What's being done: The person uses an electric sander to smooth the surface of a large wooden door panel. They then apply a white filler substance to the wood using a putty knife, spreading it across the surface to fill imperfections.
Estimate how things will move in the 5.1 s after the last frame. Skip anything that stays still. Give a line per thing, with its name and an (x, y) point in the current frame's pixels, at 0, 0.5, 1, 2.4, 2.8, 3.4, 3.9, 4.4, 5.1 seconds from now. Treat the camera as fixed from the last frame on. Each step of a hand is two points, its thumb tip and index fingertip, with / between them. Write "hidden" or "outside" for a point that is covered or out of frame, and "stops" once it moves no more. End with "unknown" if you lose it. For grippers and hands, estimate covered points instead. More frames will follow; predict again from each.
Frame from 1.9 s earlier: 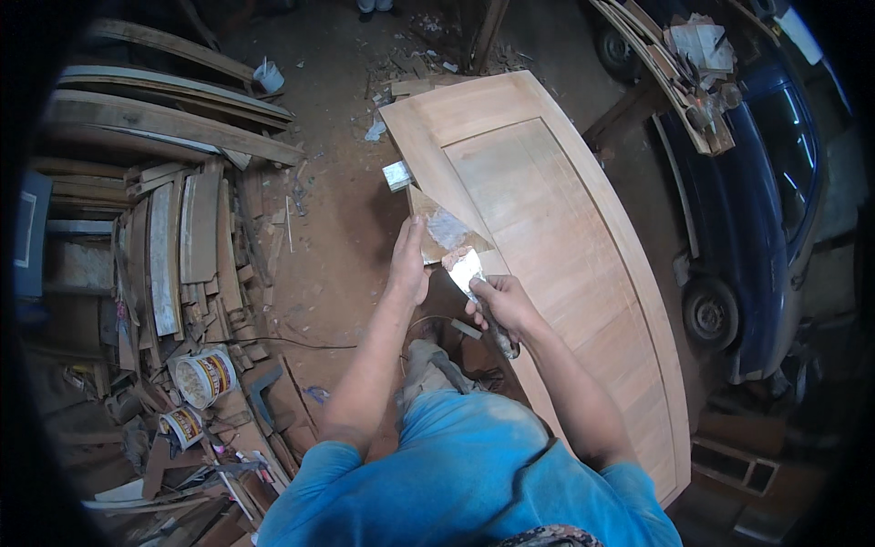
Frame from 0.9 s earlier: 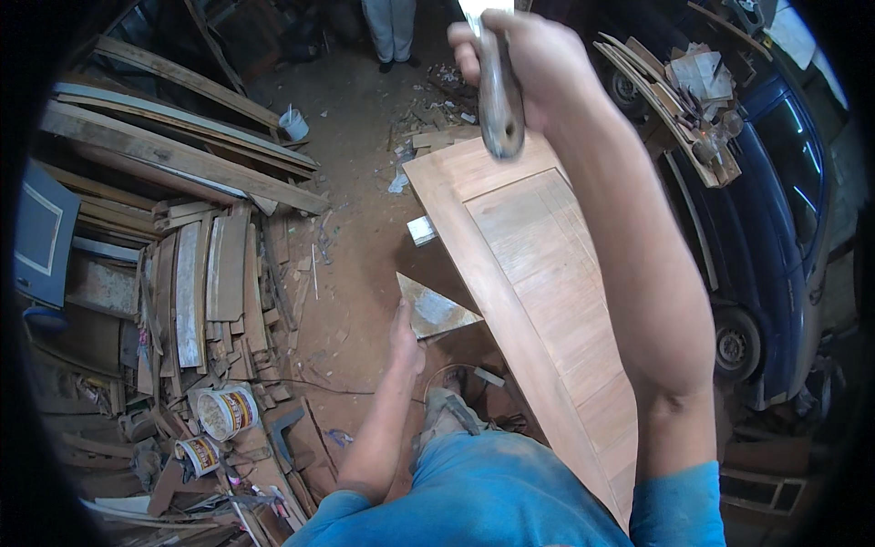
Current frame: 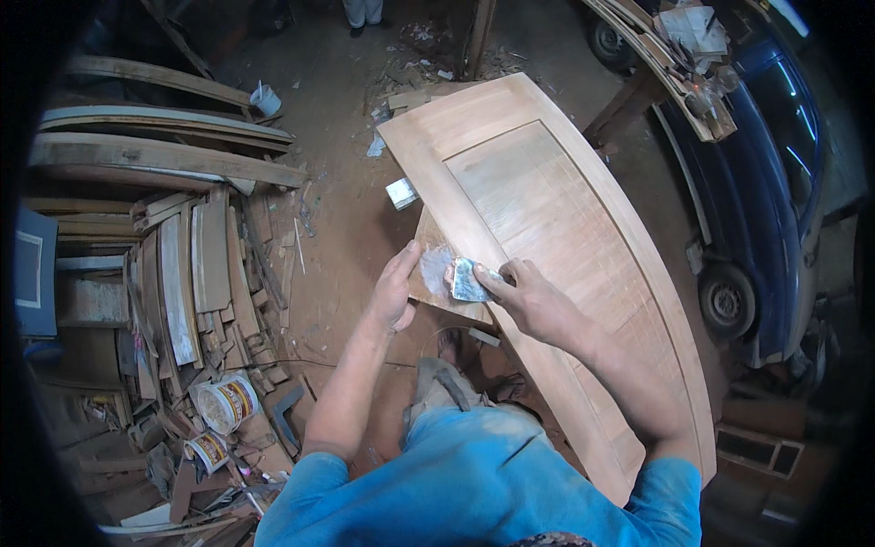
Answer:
metal putty knife: (489, 280) (500, 285) (517, 291) (556, 324) (526, 328) (554, 340) (535, 321) (523, 304) (529, 297)
triangular wooden board with filler: (439, 273) (460, 286) (446, 287) (459, 276) (477, 300) (446, 258) (464, 259) (485, 275) (505, 285)
left hand: (414, 242)/(440, 236) (444, 251)/(467, 252) (422, 248)/(449, 253) (433, 250)/(454, 247) (463, 267)/(485, 269) (416, 239)/(437, 233) (437, 243)/(453, 236) (479, 263)/(483, 257) (485, 256)/(499, 265)
right hand: (508, 301)/(478, 273) (514, 305)/(488, 282) (518, 311)/(504, 286) (552, 329)/(544, 315) (534, 343)/(518, 325) (557, 332)/(549, 326) (534, 311)/(529, 323) (521, 290)/(514, 305) (541, 312)/(534, 288)

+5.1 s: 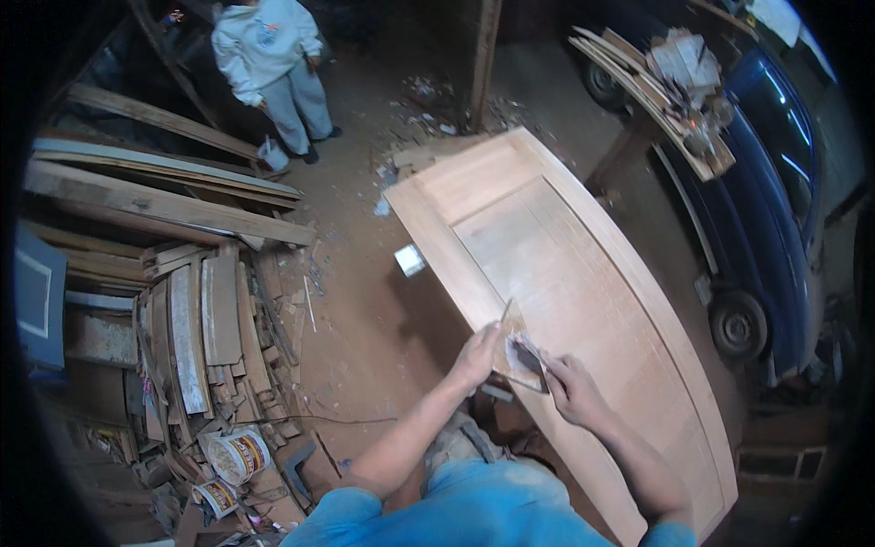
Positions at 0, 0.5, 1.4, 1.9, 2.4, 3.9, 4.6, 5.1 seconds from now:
metal putty knife: (539, 364) (546, 383) (532, 402) (594, 378) (582, 288) (574, 305) (568, 305) (573, 298)
triangular wooden board with filler: (515, 351) (514, 361) (501, 361) (442, 378) (410, 370) (384, 349) stops
left hand: (495, 325)/(508, 331) (496, 342)/(509, 349) (480, 347)/(487, 346) (416, 368)/(431, 364) (383, 359)/(401, 362) (357, 337)/(372, 343) (351, 338)/(365, 344) (351, 340)/(360, 348)
right hand: (551, 377)/(543, 355) (562, 402)/(544, 381) (540, 417)/(529, 398) (583, 371)/(583, 380) (572, 288)/(575, 294) (567, 304)/(568, 302) (562, 311)/(568, 297) (559, 291)/(570, 292)

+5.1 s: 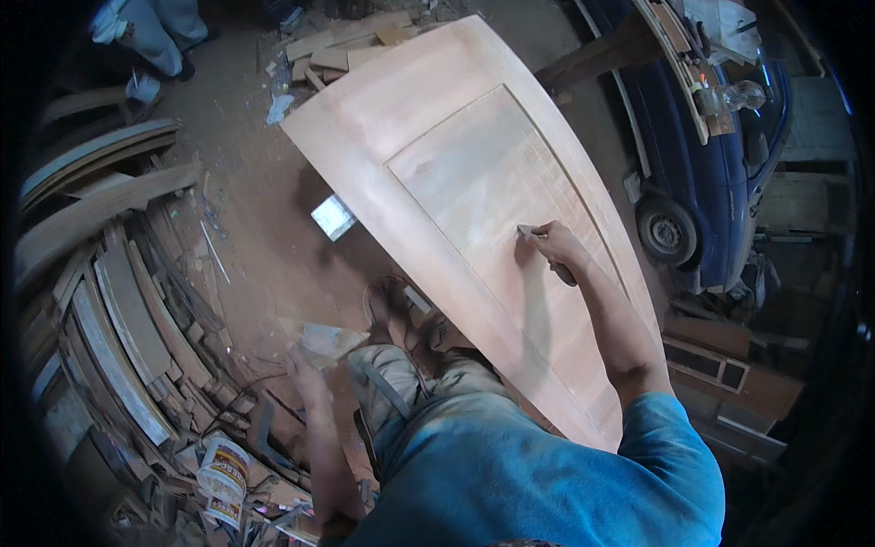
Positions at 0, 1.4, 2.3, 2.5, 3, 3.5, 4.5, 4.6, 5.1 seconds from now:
metal putty knife: (541, 246) (521, 332) (444, 192) (402, 158) (406, 142) (386, 169) (365, 149) (372, 155) (373, 158)
triangular wooden board with filler: (321, 341) (339, 319) (287, 317) (265, 291) (235, 249) (237, 221) (229, 212) (227, 219) (229, 229)
left hand: (287, 342)/(297, 337) (304, 323)/(319, 310) (254, 324)/(272, 314) (224, 294)/(244, 290) (200, 248)/(219, 251) (201, 218)/(219, 223) (195, 207)/(213, 212) (194, 216)/(211, 222) (195, 228)/(212, 235)
right hand: (528, 239)/(535, 234) (513, 322)/(511, 304) (439, 201)/(438, 174) (402, 169)/(398, 147) (400, 153)/(391, 140) (362, 167)/(381, 167) (355, 157)/(362, 144) (360, 167)/(368, 157) (349, 159)/(365, 158)

